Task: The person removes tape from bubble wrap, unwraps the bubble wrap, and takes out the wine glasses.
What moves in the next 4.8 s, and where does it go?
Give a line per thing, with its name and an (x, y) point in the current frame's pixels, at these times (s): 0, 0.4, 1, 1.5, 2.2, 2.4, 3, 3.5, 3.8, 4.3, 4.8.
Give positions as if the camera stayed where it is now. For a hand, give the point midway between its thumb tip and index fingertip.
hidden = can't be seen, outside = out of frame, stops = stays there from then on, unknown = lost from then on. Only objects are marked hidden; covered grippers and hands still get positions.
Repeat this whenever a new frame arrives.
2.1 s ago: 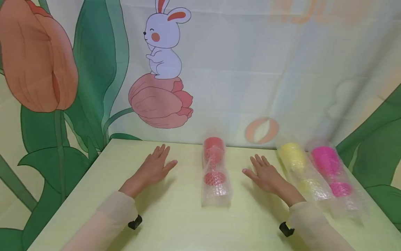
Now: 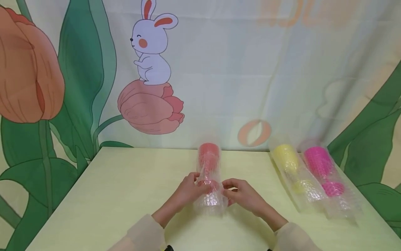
red plastic wine glass: (209, 167) (210, 171) (210, 178) (211, 184) (213, 192) (215, 194) (213, 199) stops
clear bubble wrap sheet: (211, 179) (210, 184) (211, 193) (211, 200) (213, 207) stops
left hand: (202, 174) (202, 179) (203, 187) (204, 193) (206, 204) stops
right hand: (214, 182) (214, 187) (216, 197) (216, 205) (217, 217) (217, 220) (214, 224) (214, 221) (216, 219) (218, 211) (214, 205)

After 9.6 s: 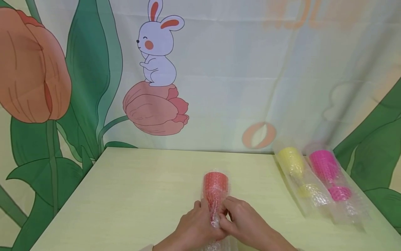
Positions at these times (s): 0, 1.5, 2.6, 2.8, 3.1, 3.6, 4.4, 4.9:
strip of clear tape: hidden (224, 215) (242, 216) (244, 217) (244, 216) hidden hidden hidden
right hand: (216, 208) (219, 203) (239, 204) (241, 205) (240, 205) (231, 202) (227, 197) (222, 203)

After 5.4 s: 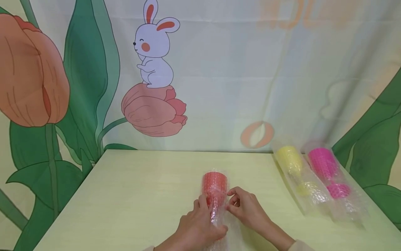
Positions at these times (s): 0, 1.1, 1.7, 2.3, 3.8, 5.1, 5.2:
left hand: (210, 202) (207, 193) (206, 187) (206, 184) (208, 184) stops
right hand: (219, 193) (220, 191) (217, 188) (217, 188) (219, 186) stops

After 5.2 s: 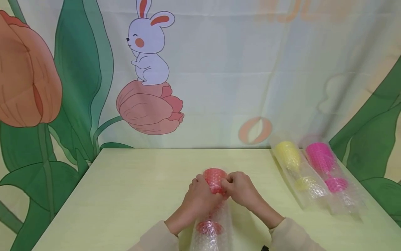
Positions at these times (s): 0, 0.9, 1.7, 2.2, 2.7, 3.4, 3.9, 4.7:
red plastic wine glass: (213, 197) (213, 196) (210, 196) (210, 196) (210, 196) (209, 195) (206, 195) (202, 194)
left hand: (209, 182) (204, 176) (204, 175) (203, 176) (204, 176) (206, 175) (210, 177) (202, 179)
right hand: (218, 180) (219, 180) (223, 179) (225, 181) (228, 173) (225, 186) stops

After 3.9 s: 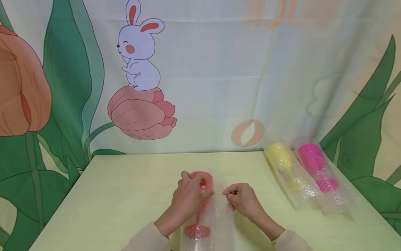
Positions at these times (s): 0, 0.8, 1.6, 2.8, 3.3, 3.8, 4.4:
red plastic wine glass: (200, 199) (196, 199) (193, 199) (193, 197) (191, 197) (190, 197) (187, 197)
left hand: (203, 182) (196, 183) (192, 182) (197, 182) (196, 183) (195, 184) (193, 186)
right hand: (219, 189) (219, 191) (221, 190) (228, 192) stops

